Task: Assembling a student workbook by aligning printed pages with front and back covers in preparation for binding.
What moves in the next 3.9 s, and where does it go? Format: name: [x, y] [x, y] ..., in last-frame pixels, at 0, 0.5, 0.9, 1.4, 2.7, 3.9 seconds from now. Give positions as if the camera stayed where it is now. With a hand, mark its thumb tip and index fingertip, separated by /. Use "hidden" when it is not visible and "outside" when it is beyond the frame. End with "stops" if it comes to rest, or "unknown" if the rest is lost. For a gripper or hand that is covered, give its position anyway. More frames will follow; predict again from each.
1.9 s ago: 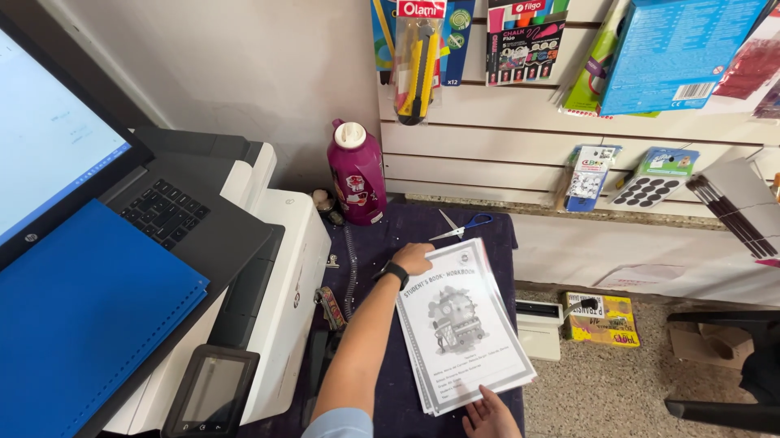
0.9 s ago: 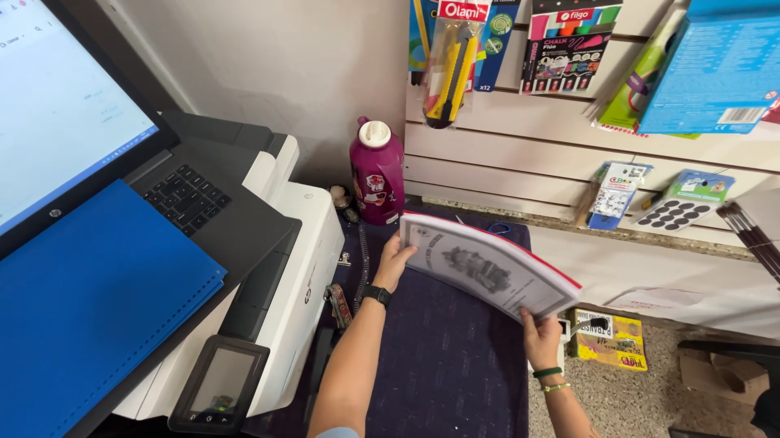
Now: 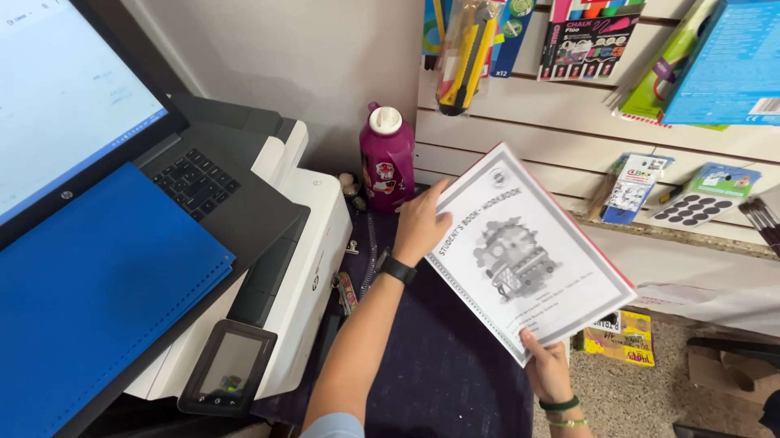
student workbook page stack with covers: [526, 255] [522, 261] [525, 271] [538, 295] [462, 318] [462, 317]
left hand: [445, 213]/[447, 180] [479, 277]/[454, 247] [467, 265]/[460, 244] [476, 288]/[470, 260] [428, 359]/[417, 308] [415, 384]/[407, 347]
right hand: [520, 335]/[523, 310] [511, 349]/[525, 319] [596, 335]/[583, 303] [586, 326]/[586, 293] [453, 246]/[440, 233] [446, 245]/[434, 236]

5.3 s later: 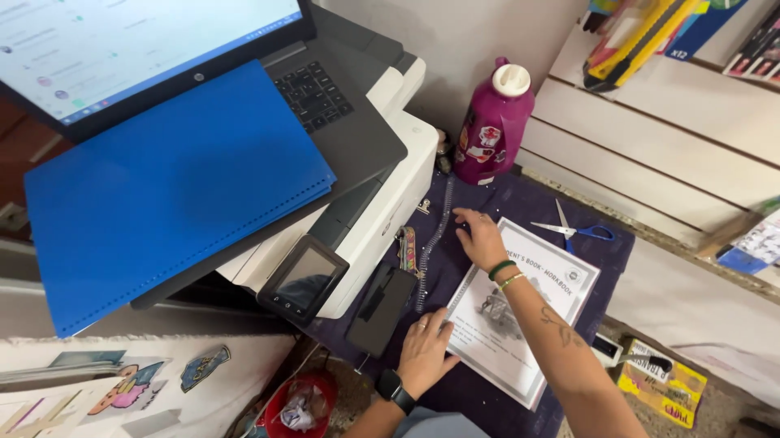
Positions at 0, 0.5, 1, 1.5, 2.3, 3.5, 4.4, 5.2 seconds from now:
small metal binder clip: [424, 206] [421, 215] [442, 216] [475, 266] [472, 270] [587, 296] [535, 217] [612, 273]
left hand: [458, 356]/[451, 326] [457, 347]/[449, 324] [454, 340]/[448, 325] [453, 341]/[446, 324] [448, 358]/[448, 324] [456, 356]/[467, 311] [459, 354]/[468, 310] [493, 278]/[487, 247]
right hand: [460, 230]/[453, 213] [425, 207]/[425, 206] [442, 215]/[447, 216] [484, 268]/[484, 270] [480, 270]/[479, 271] [595, 299]/[595, 303] [541, 209]/[543, 216] [623, 273]/[616, 284]

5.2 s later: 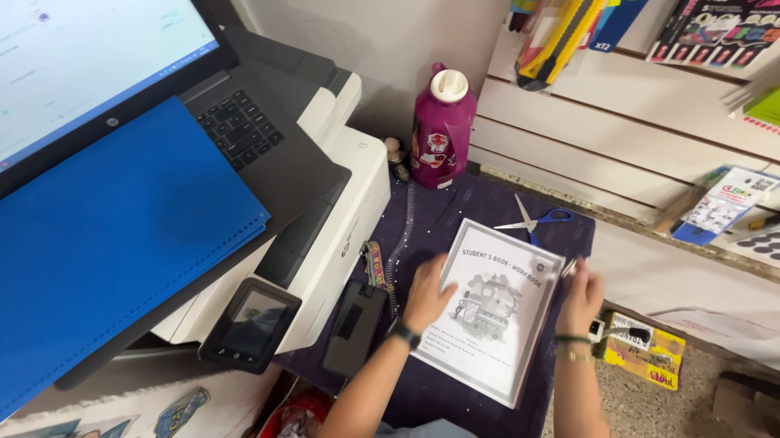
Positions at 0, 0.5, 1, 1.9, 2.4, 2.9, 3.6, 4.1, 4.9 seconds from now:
small metal binder clip: [569, 268] [554, 285] [554, 286] [553, 286] [543, 277] [483, 272] [483, 270] [489, 268] [541, 335]
left hand: [457, 286]/[448, 255] [462, 258]/[463, 232] [462, 258]/[464, 232] [463, 257]/[466, 237] [458, 261]/[465, 243] [457, 272]/[446, 247] [458, 290]/[443, 276] [437, 291]/[445, 261] [438, 293]/[443, 266]
right hand: [579, 265]/[575, 277] [567, 286]/[564, 296] [565, 285]/[564, 296] [562, 284]/[563, 295] [549, 276]/[546, 285] [492, 269]/[486, 276] [494, 269]/[487, 276] [501, 271]/[494, 276] [555, 339]/[554, 345]

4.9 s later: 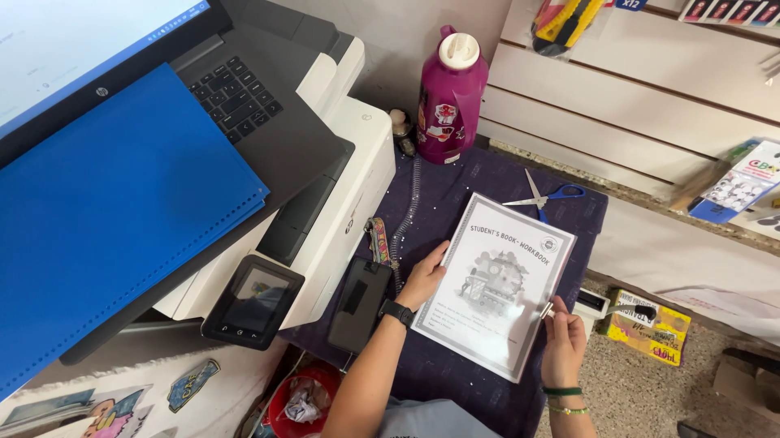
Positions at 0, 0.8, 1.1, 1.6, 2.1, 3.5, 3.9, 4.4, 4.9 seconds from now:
small metal binder clip: [546, 310] [546, 308] [477, 302] [521, 314] [538, 328] [543, 337] [542, 334] [541, 334] [539, 304]
right hand: [561, 315]/[559, 321] [559, 313]/[556, 317] [491, 303]/[483, 305] [529, 317]/[525, 322] [549, 331]/[546, 333] [557, 338]/[554, 342] [557, 337]/[553, 340] [554, 335]/[551, 341] [540, 309]/[538, 304]

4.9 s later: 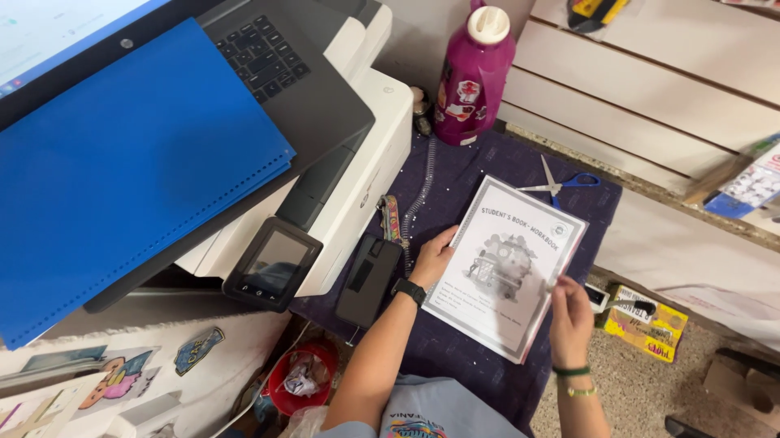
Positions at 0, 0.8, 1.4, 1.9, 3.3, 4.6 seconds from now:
small metal binder clip: [551, 286] [479, 247] [474, 245] [452, 244] hidden hidden
clear plastic spiral binding coil: [422, 200] [422, 200] [422, 200] [422, 200] hidden [541, 348]
left hand: [451, 248]/[459, 226] [454, 249]/[454, 232] [447, 262]/[448, 257] [451, 259]/[452, 255] [474, 226]/[491, 216] [507, 209]/[476, 183]
right hand: [552, 291]/[549, 286] [487, 242]/[484, 249] [472, 251]/[484, 233] [449, 250]/[447, 233] [522, 292]/[540, 275] [529, 303]/[527, 287]

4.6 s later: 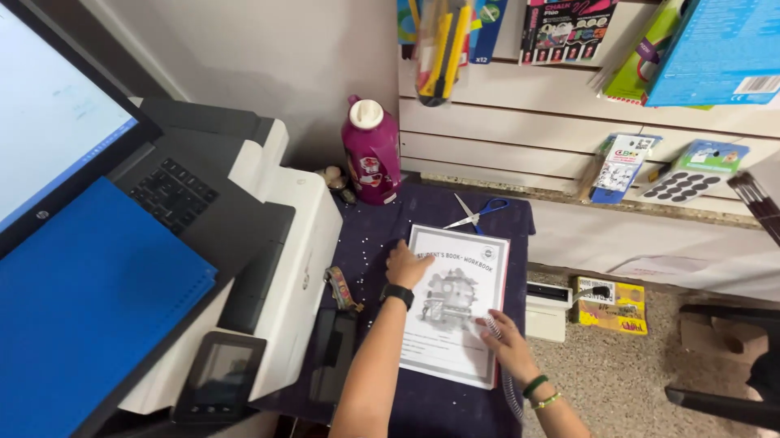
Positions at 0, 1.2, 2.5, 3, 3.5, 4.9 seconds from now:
clear plastic spiral binding coil: [506, 371] [541, 288] [538, 286] [537, 284] [533, 286] [531, 282]
left hand: [433, 258]/[402, 243] [499, 275]/[518, 261] [498, 276]/[511, 267] [501, 276]/[509, 268] [502, 274]/[514, 265] [506, 278]/[509, 276]
right hand: [481, 333]/[476, 319] [525, 288]/[525, 283] [519, 283]/[516, 281] [518, 282]/[515, 279] [515, 284]/[512, 283] [516, 288]/[518, 284]

